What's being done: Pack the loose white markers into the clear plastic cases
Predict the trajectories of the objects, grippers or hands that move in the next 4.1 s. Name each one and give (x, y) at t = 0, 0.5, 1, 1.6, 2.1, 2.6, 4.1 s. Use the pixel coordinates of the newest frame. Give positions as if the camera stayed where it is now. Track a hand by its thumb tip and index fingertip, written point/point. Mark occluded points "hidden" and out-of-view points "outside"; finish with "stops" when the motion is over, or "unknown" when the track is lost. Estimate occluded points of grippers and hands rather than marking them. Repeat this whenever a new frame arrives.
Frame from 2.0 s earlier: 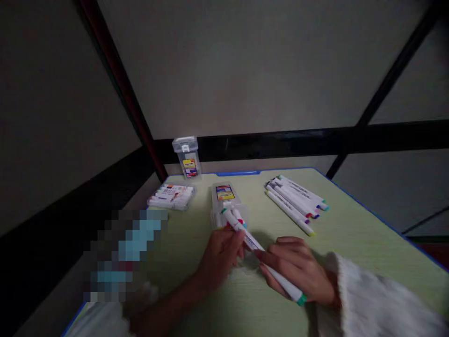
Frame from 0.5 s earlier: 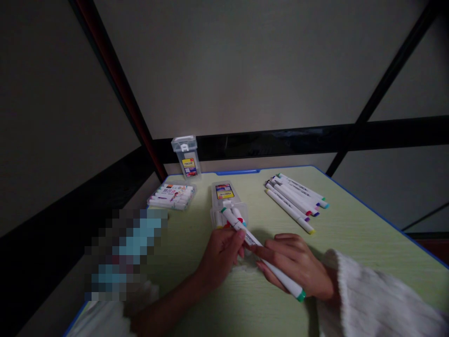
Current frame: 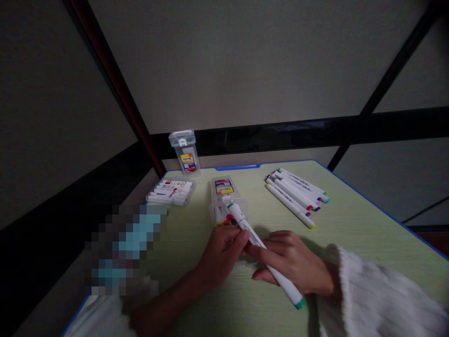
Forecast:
white marker with green ends: (262, 250) (264, 248) (264, 249) (275, 265) (272, 263) (265, 258) (245, 232)
left hand: (250, 230)/(241, 255) (248, 232)/(243, 253) (247, 231)/(244, 222) (248, 232)/(253, 237) (243, 229)/(250, 236) (240, 228)/(249, 226) (242, 231)/(247, 215)
right hand: (255, 280)/(245, 255) (256, 281)/(246, 249) (260, 289)/(245, 244) (271, 283)/(263, 262) (276, 302)/(267, 275) (274, 299)/(263, 270) (252, 271)/(255, 259)

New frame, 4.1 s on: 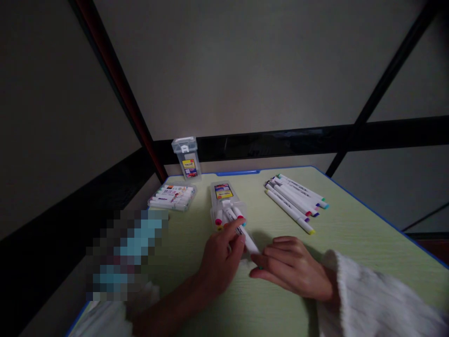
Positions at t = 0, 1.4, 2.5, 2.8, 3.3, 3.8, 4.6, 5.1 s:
white marker with green ends: (245, 236) (242, 231) (241, 228) (241, 226) (242, 224) (241, 225) (239, 226) (235, 219)
left hand: (242, 236)/(246, 220) (242, 236)/(249, 223) (243, 239)/(253, 230) (242, 243)/(253, 228) (244, 247)/(255, 231) (243, 244)/(254, 231) (237, 244)/(249, 226) (238, 243)/(246, 221)
right hand: (252, 274)/(254, 264) (254, 257)/(248, 256) (252, 257)/(247, 256) (252, 254)/(250, 254) (251, 253)/(249, 252) (252, 253)/(247, 250) (256, 256)/(260, 268) (254, 252)/(249, 254)

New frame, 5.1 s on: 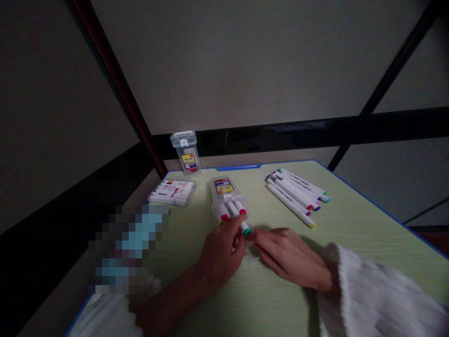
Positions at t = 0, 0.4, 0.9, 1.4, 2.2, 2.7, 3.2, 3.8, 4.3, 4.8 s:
white marker with green ends: (236, 214) (236, 213) (233, 210) (233, 208) (228, 205) stops
left hand: (239, 238)/(248, 217) (242, 238)/(247, 215) (240, 228)/(247, 213) (237, 226)/(246, 215) (221, 216)/(228, 219) (208, 206)/(209, 193) (225, 213)/(222, 191) (226, 217)/(228, 196) stops
right hand: (256, 247)/(251, 249) (256, 247)/(253, 249) (255, 246)/(254, 250) (255, 249)/(253, 251) (257, 249)/(253, 253) (257, 249)/(254, 254) (253, 250)/(251, 255) (254, 251)/(255, 257) stops

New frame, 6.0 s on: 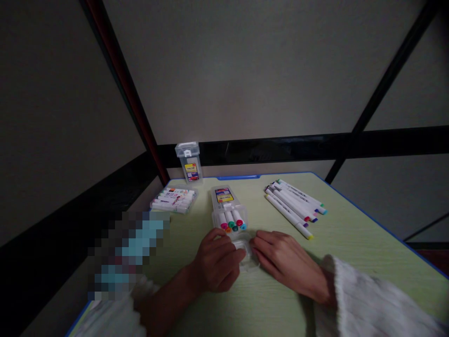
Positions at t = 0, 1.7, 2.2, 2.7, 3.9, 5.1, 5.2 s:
bunch of white markers with assorted caps: (295, 203) (291, 205) (289, 205) (287, 206) hidden (276, 210) (278, 209)
left hand: (236, 259)/(247, 259) (242, 270)/(252, 269) (244, 268)/(252, 266) (243, 268)/(250, 270) stops
right hand: (255, 252)/(257, 258) (294, 217)/(291, 207) (291, 214)/(289, 203) (302, 210)/(298, 200) unknown

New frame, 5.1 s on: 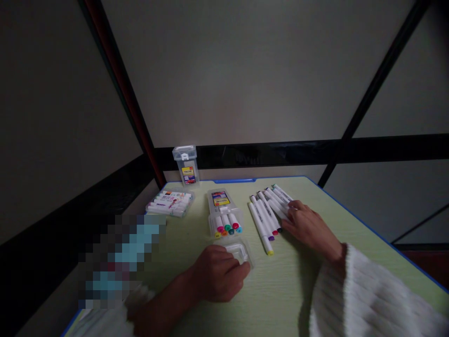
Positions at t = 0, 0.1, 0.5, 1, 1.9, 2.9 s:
white marker with dark blue cap: (278, 209) (278, 207) (281, 205) (274, 215) (263, 233) (258, 238)
left hand: (240, 271)/(245, 272) (240, 272)/(245, 272) (241, 271)/(246, 271) (242, 272)/(247, 271) (241, 269)/(250, 265) (246, 269)/(255, 266)
right hand: (285, 219)/(289, 224) (286, 217)/(289, 222) (287, 209)/(289, 207) (273, 220)/(266, 216) (256, 241)/(252, 242) (254, 253)/(248, 250)

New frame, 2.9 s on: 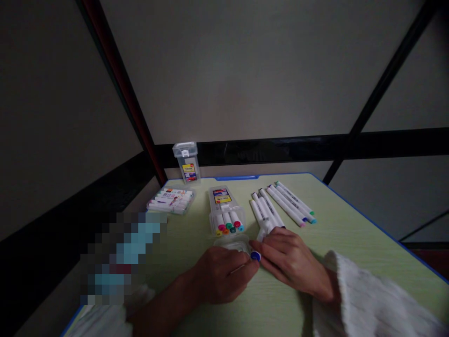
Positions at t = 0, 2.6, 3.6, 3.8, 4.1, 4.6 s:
white marker with dark blue cap: (262, 239) (250, 259) (248, 248) (247, 248) (242, 244) (234, 239)
left hand: (249, 271)/(258, 268) (265, 317)/(266, 302) (255, 291)/(253, 303) (254, 290)/(255, 300) (251, 288)/(255, 295) (245, 272)/(254, 274)
right hand: (257, 253)/(250, 250) (268, 299)/(246, 294) (261, 282)/(238, 271) (259, 280)/(240, 272) (257, 283)/(234, 263) (254, 274)/(233, 246)

